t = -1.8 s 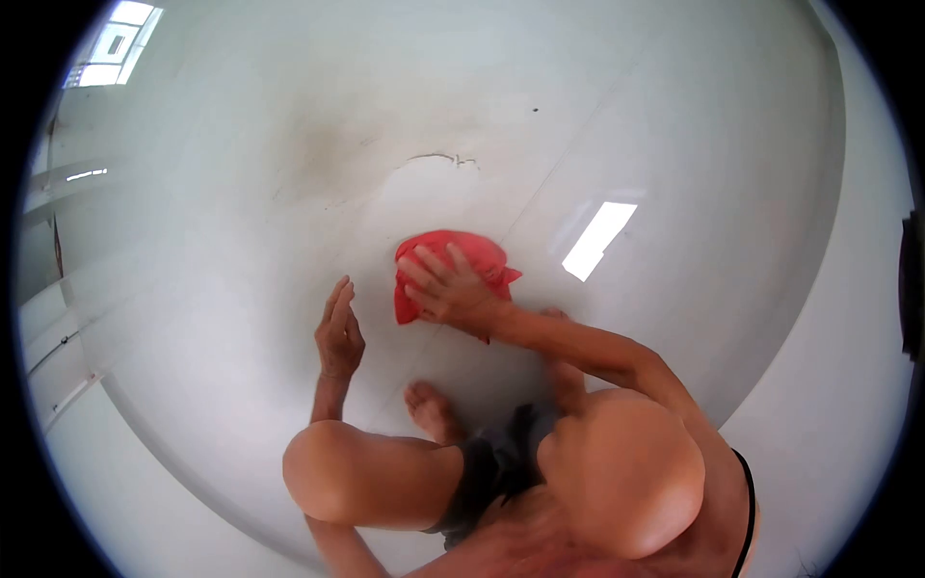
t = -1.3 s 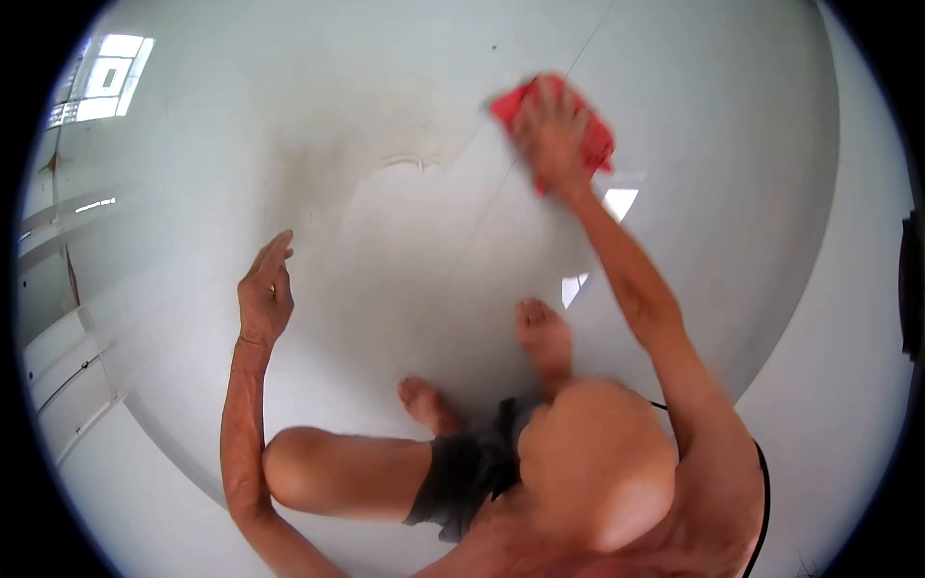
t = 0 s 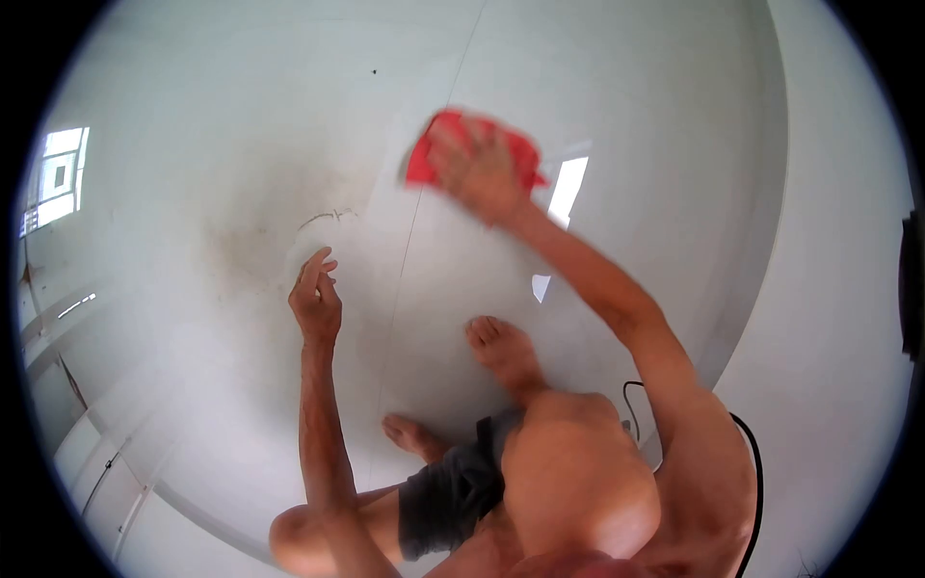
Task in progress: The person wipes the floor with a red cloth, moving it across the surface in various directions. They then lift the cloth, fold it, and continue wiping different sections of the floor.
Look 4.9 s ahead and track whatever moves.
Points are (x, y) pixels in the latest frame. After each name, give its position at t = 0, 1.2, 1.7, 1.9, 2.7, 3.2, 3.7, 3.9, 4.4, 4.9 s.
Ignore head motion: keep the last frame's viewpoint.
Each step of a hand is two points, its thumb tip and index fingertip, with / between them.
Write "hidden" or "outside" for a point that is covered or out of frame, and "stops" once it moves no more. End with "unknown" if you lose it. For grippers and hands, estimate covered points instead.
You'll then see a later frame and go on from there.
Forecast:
red cloth: (474, 153) (395, 285) (351, 152) (435, 36) (413, 213) (442, 78) (328, 360) (302, 230) (371, 105) (355, 325)
left hand: (317, 272)/(327, 250) (261, 353)/(255, 340) unknown
right hand: (447, 175)/(437, 154) (389, 310)/(374, 292) (377, 188)/(329, 168) (402, 30)/(408, 17) (412, 229)/(386, 206) (428, 63)/(435, 41) (328, 369)/(310, 367) (311, 232)/(289, 228) (374, 117)/(358, 90) (364, 341)/(344, 333)

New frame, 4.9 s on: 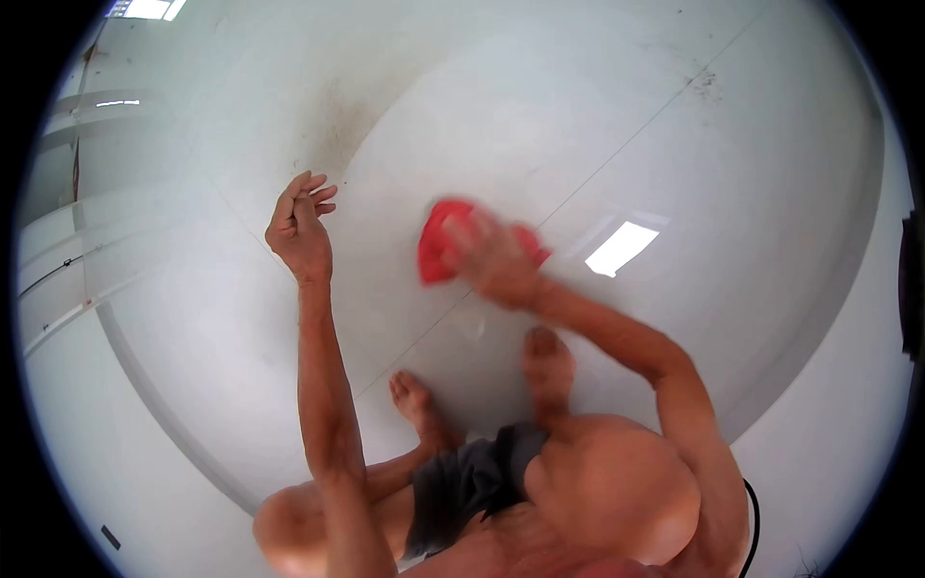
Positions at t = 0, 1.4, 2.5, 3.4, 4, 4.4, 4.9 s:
red cloth: (474, 243) (684, 207) (742, 155) (755, 160) (743, 106) (707, 203) (823, 171)
left hand: (299, 195)/(311, 170) (332, 226)/(352, 192) (341, 171)/(365, 146) (372, 209)/(402, 190) (331, 206)/(367, 186) (342, 211)/(378, 192) (374, 243)/(406, 227)
right hand: (472, 264)/(458, 244) (689, 190)/(678, 178) (744, 167)/(750, 142) (772, 154)/(778, 143) (746, 121)/(758, 95) (707, 214)/(715, 185) (817, 181)/(832, 162)

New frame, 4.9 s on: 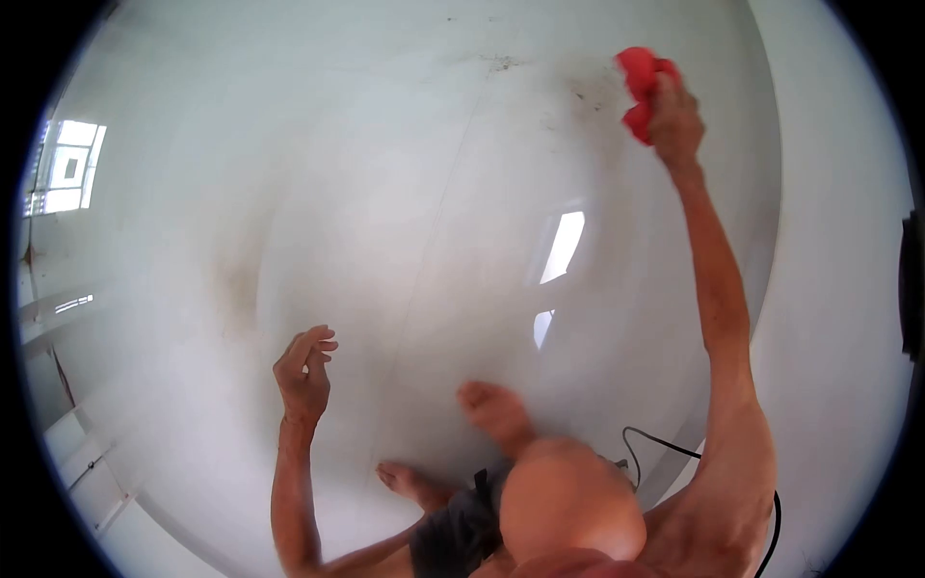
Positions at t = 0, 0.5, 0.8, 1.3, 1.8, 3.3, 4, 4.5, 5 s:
red cloth: (647, 92) (597, 94) (631, 96) (594, 121) (459, 151) (396, 120) (174, 168) hidden hidden
left hand: (313, 347)/(328, 329) (326, 365)/(339, 353) (319, 389)/(333, 377) (302, 392)/(317, 383) (292, 413)/(304, 401) (290, 412)/(293, 398) (145, 311)/(135, 268) unknown
right hand: (647, 105)/(651, 79) (603, 95)/(598, 71) (633, 92)/(636, 75) (613, 110)/(612, 90) (477, 159)/(454, 139) (404, 132)/(392, 110) (195, 175)/(162, 169) unknown

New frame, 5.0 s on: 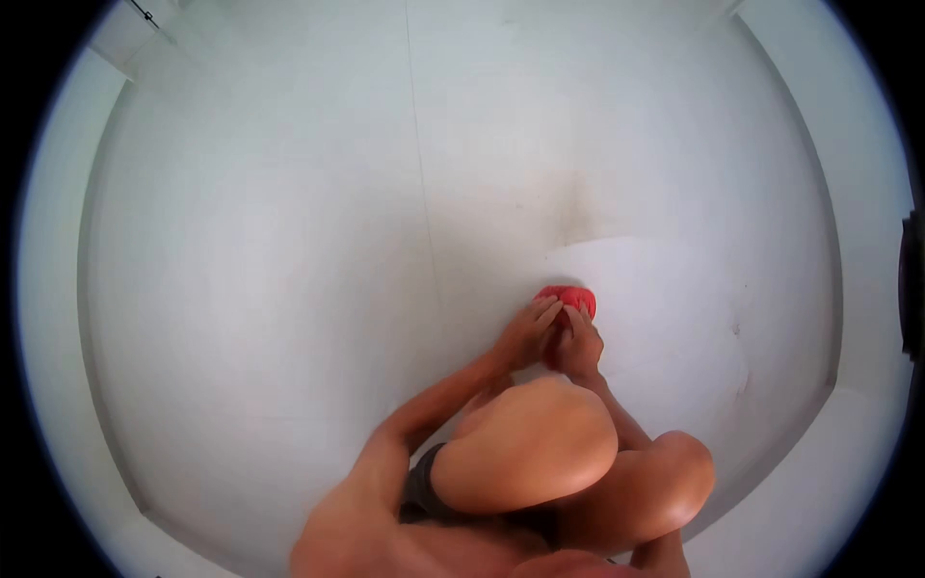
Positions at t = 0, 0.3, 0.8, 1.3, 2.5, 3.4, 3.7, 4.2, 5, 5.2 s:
red cloth: (565, 311) (538, 312) (527, 308) (535, 309) (454, 329) (427, 325) (455, 326) (469, 333) (525, 299) (548, 285)
left hand: (551, 329)/(558, 305) (522, 320)/(523, 297) (503, 319)/(503, 294) (531, 332)/(539, 308) (448, 334)/(454, 314) (427, 339)/(434, 325) (446, 331)/(450, 307) (459, 317)/(443, 282) (506, 265)/(511, 248) (526, 250)/(531, 235)
right hand: (568, 327)/(566, 303) (544, 317)/(534, 298) (568, 290)/(561, 280) (580, 286)/(580, 262) (463, 353)/(461, 331) (433, 353)/(441, 330) (463, 347)/(475, 331) (466, 348)/(488, 332) (560, 312)/(572, 314) (583, 298)/(591, 301)

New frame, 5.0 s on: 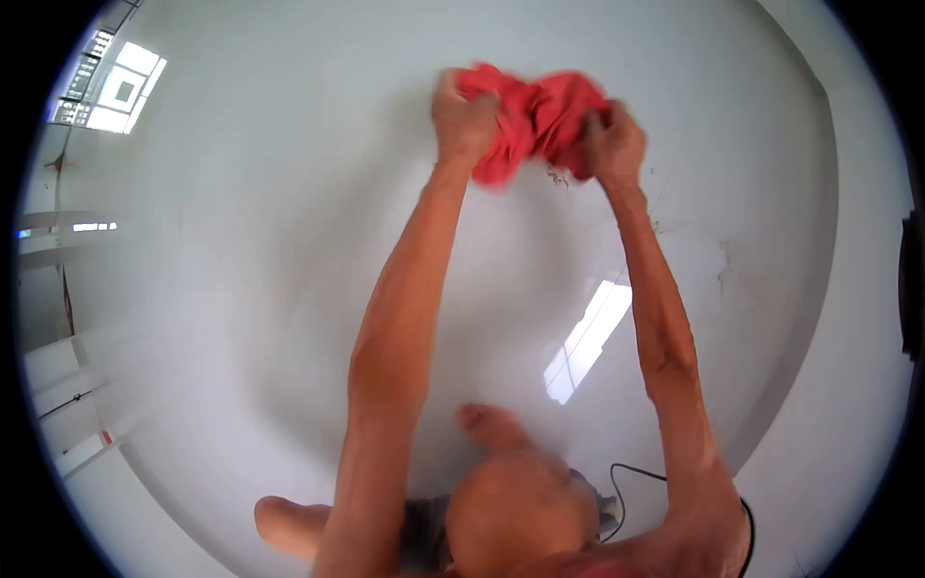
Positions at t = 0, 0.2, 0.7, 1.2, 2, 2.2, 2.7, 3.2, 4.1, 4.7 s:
red cloth: (530, 121) (544, 93) (416, 337) (393, 388) (576, 239) (423, 334) (400, 445) (473, 264) (358, 423) (346, 429)
left hand: (490, 96)/(484, 80) (500, 69)/(495, 55) (363, 324)/(355, 313) (355, 390)/(358, 390) (551, 253)/(550, 221) (385, 340)/(371, 321) (373, 454)/(358, 456) (460, 261)/(449, 244) (348, 433)/(329, 434) (320, 435)/(299, 423)
right hand: (572, 114)/(585, 113) (585, 88)/(593, 91) (437, 352)/(430, 337) (404, 408)/(398, 398) (593, 265)/(601, 239) (458, 348)/(448, 324) (419, 447)/(398, 444) (504, 285)/(499, 270) (380, 423)/(353, 420) (378, 451)/(359, 430)

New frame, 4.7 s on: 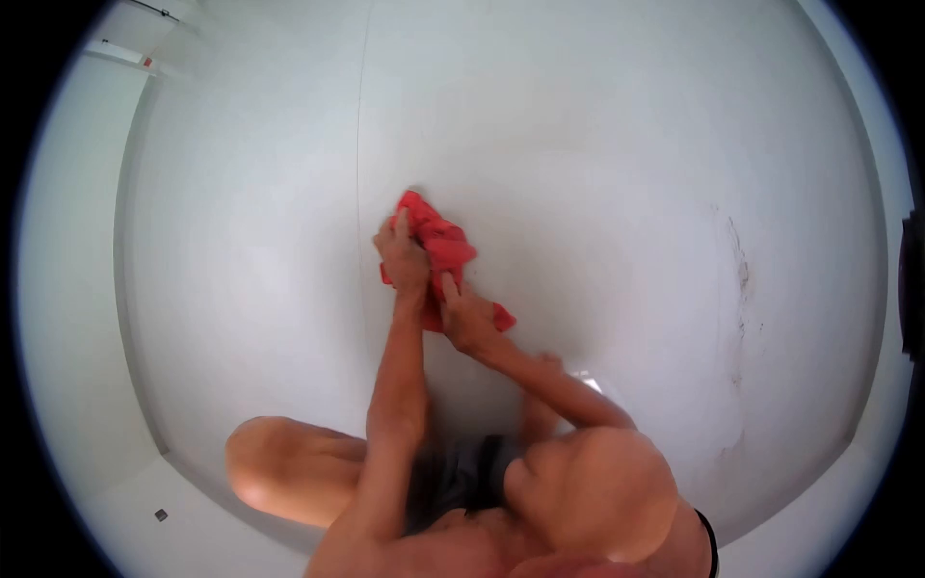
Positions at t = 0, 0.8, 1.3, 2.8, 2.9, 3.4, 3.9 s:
red cloth: (438, 260) (401, 283) stops
left hand: (403, 240)/(403, 211) (369, 262)/(357, 240) stops
right hand: (441, 306)/(446, 273) (500, 274)/(500, 275) stops

